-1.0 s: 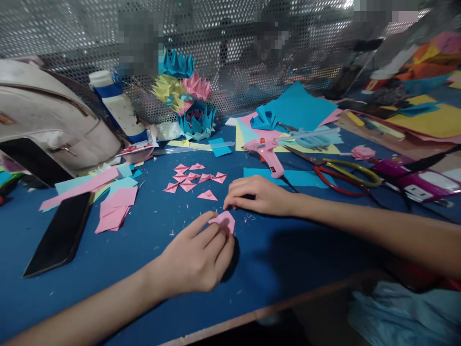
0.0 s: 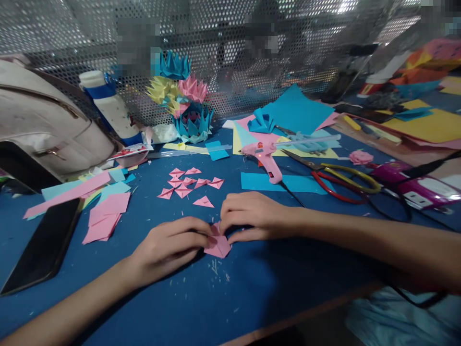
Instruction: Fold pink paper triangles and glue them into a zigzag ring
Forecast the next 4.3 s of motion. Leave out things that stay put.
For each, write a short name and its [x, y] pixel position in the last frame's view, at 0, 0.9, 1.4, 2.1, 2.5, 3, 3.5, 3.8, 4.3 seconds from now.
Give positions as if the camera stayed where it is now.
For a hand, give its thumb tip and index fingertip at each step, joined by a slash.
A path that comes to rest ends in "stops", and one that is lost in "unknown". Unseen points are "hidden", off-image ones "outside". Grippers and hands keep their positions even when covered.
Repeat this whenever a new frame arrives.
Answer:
left hand: [200, 243]/[213, 248] [205, 263]/[225, 254] [203, 272]/[226, 254] [209, 274]/[229, 257] [208, 271]/[228, 257] [206, 272]/[227, 257] [205, 274]/[227, 259] [206, 271]/[227, 258] [207, 270]/[227, 256]
right hand: [229, 243]/[222, 236] [226, 249]/[228, 245] [225, 242]/[227, 245] [219, 245]/[220, 242] [243, 252]/[236, 244] [223, 233]/[215, 226] [223, 229]/[219, 229] [224, 236]/[224, 235] [224, 251]/[229, 245]

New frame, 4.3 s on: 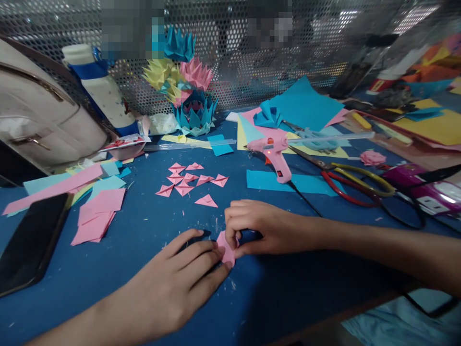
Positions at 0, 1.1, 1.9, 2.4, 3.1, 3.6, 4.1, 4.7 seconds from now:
small folded pink paper square: [228, 248] [227, 248] [227, 249] [228, 247] [223, 239] [227, 251] stops
left hand: [213, 281]/[234, 264] [214, 284]/[236, 263] [212, 288]/[236, 265] [211, 285]/[236, 266] [224, 264]/[229, 253] [230, 288]/[238, 271] [217, 286]/[230, 267] [218, 277]/[222, 260]
right hand: [231, 258]/[235, 250] [229, 246]/[233, 249] [229, 245]/[230, 246] [249, 267]/[249, 254] [233, 228]/[229, 226] [230, 237]/[233, 237] [227, 231]/[228, 234] [235, 243]/[221, 245]

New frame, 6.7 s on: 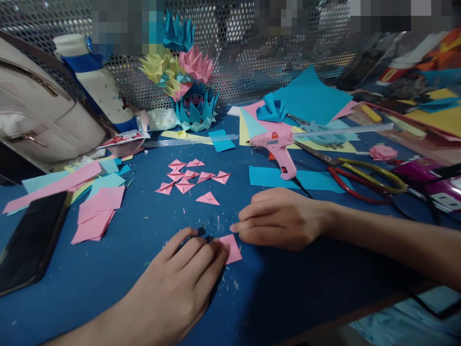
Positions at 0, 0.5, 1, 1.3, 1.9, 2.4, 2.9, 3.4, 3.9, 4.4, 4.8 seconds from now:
left hand: [215, 274]/[232, 248] [211, 269]/[230, 246] [210, 275]/[226, 257] [211, 280]/[230, 265] [210, 281]/[225, 261] [210, 283]/[225, 265] [208, 272]/[229, 245] [203, 256]/[222, 259] [197, 254]/[218, 262] [210, 271]/[231, 261] [216, 315]/[233, 278]
right hand: [256, 240]/[240, 238] [251, 248]/[230, 251] [253, 232]/[239, 242] [250, 271]/[237, 256] [251, 263]/[241, 242] [247, 260]/[231, 241] [246, 251]/[229, 242] [231, 236]/[230, 235] [243, 255]/[239, 251] [252, 278]/[240, 271] [225, 233]/[217, 227]

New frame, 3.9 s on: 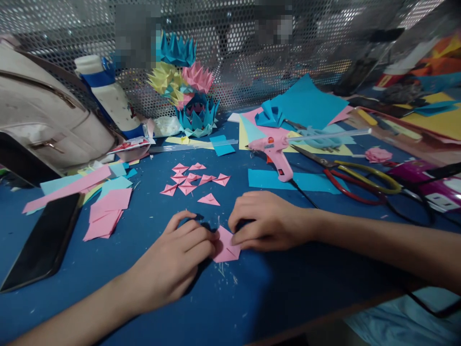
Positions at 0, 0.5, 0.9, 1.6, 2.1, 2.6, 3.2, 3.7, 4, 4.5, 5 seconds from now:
left hand: [198, 250]/[218, 257] [210, 265]/[230, 256] [216, 305]/[232, 273] [215, 278]/[228, 254] [213, 271]/[226, 249] [211, 272]/[227, 249] [209, 269]/[228, 248] [208, 271]/[228, 247] [206, 269]/[227, 246] [207, 268]/[225, 247] [209, 274]/[225, 258]
right hand: [240, 250]/[237, 248] [247, 269]/[238, 265] [224, 231]/[217, 226] [225, 232]/[226, 234] [229, 233]/[227, 234] [230, 231]/[227, 234] [236, 228]/[229, 233] [233, 230]/[231, 234] [235, 230]/[230, 232] [237, 234]/[242, 235] [230, 234]/[231, 232]

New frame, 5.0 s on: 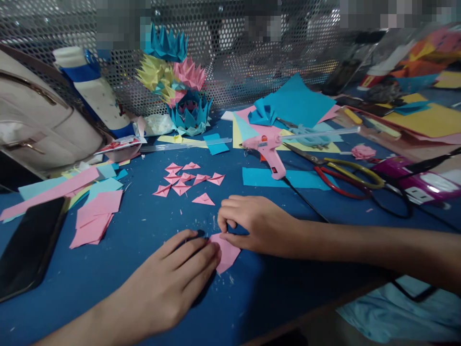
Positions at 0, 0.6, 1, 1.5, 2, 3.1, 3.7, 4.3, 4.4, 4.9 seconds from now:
small folded pink paper square: [225, 252] [232, 255] [230, 257] [230, 257] [231, 254] [232, 244] [225, 251] stops
left hand: [205, 276]/[222, 258] [207, 305]/[230, 275] [205, 278]/[221, 259] [205, 278]/[222, 259] [205, 282]/[223, 259] [209, 282]/[231, 251] [219, 294]/[235, 258] [225, 293]/[242, 254] [225, 293]/[240, 252] [226, 288]/[239, 248]
right hand: [225, 233]/[227, 231] [225, 237]/[228, 238] [223, 238]/[226, 241] [227, 239]/[231, 243] [238, 239]/[250, 241] [228, 226]/[229, 227] [231, 242]/[233, 242] [227, 239]/[231, 240] [227, 239]/[231, 240] [225, 241]/[228, 237]

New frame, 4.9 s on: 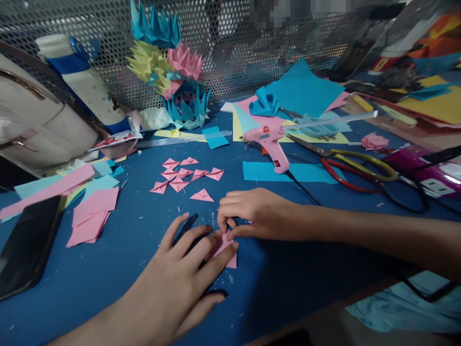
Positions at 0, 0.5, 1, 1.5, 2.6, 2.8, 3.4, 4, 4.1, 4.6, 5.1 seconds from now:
left hand: [225, 288]/[238, 247] [224, 286]/[236, 245] [223, 285]/[233, 245] [221, 283]/[235, 246] [216, 285]/[234, 255] [215, 285]/[232, 253] [216, 286]/[232, 254] [218, 286]/[230, 250] [217, 284]/[226, 250] [213, 275]/[224, 246] [219, 278]/[224, 246]
right hand: [224, 239]/[227, 235] [225, 228]/[226, 232] [225, 233]/[228, 232] [222, 229]/[224, 227] [234, 232]/[228, 234] [229, 232]/[228, 234] [226, 242]/[225, 235] [227, 247]/[225, 233] [226, 250]/[226, 231] [227, 227]/[228, 228] [223, 229]/[224, 229]

